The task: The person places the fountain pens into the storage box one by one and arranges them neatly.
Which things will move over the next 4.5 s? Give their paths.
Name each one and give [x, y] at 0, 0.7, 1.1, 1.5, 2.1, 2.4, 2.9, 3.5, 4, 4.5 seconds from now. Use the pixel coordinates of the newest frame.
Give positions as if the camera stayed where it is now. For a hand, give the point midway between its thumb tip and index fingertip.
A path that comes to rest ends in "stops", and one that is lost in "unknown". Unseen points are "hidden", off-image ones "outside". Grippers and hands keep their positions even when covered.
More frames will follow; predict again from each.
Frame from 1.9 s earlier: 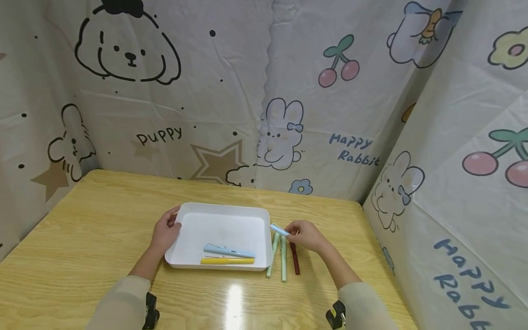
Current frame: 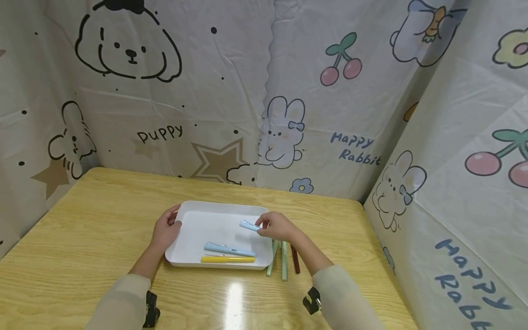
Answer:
light blue fountain pen: [258, 229] [247, 229] [242, 232] [237, 236] [231, 240] [230, 241] [229, 242] stops
right hand: [257, 228] [247, 229] [241, 231] [236, 234] [232, 238] [230, 239] stops

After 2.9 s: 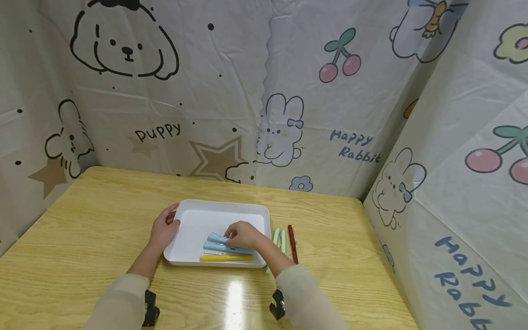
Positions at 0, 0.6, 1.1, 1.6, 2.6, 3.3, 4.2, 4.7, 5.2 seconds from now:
right hand: [227, 239] [225, 241] [225, 241] [225, 240] [232, 231] [246, 221] [268, 217] [286, 219] [295, 225]

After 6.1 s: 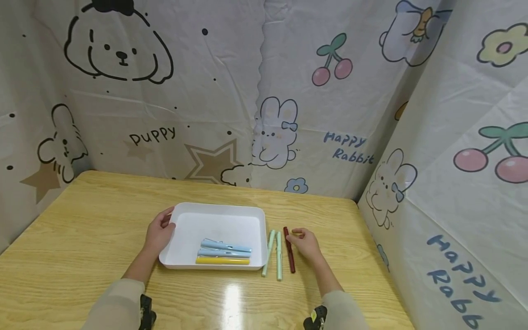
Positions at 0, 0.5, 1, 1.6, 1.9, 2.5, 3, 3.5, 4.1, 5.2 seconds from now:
dark red fountain pen: [290, 250] [289, 249] [289, 249] [294, 250] [293, 244] [293, 242] [295, 237] [294, 234] [290, 232] [280, 229]
right hand: [289, 232] [286, 234] [285, 235] [286, 236] [287, 236] [288, 238] [291, 234] [290, 230] [286, 227] [275, 227]

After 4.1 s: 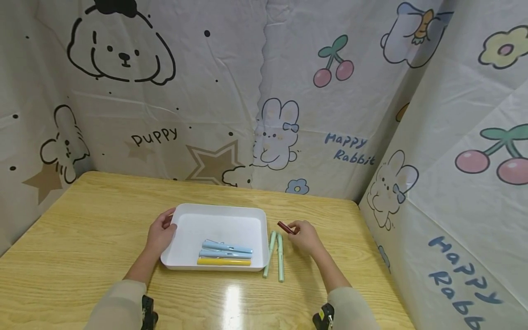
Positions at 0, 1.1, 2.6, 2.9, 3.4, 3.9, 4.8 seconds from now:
dark red fountain pen: [293, 233] [283, 232] [274, 228] [271, 229] [267, 228] [259, 227] [244, 228]
right hand: [287, 228] [276, 228] [268, 226] [265, 226] [261, 226] [253, 226] [239, 227]

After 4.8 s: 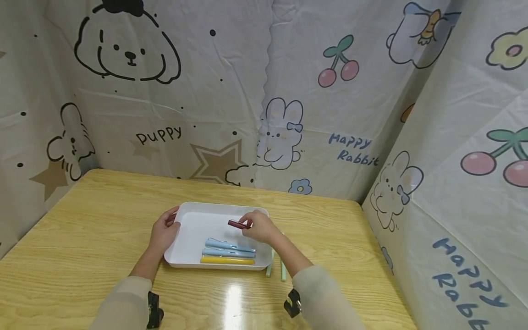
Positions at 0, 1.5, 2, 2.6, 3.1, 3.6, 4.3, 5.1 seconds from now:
dark red fountain pen: [248, 227] [234, 234] [231, 235] [230, 235] stops
right hand: [242, 227] [227, 233] [226, 233] [225, 233] [224, 234] [224, 234] [223, 235] [228, 230]

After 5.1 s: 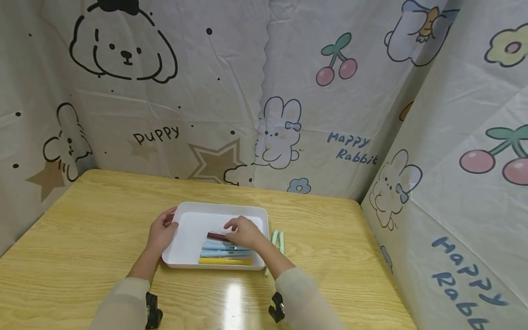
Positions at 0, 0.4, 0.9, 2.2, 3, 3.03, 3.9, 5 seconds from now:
light green fountain pen: [281, 247] [281, 247] [281, 247] [281, 247] [281, 247] [281, 247] [285, 257] [289, 246]
right hand: [226, 231] [234, 226] [246, 221] [279, 221] [283, 232] [283, 233] [279, 239] [284, 242]

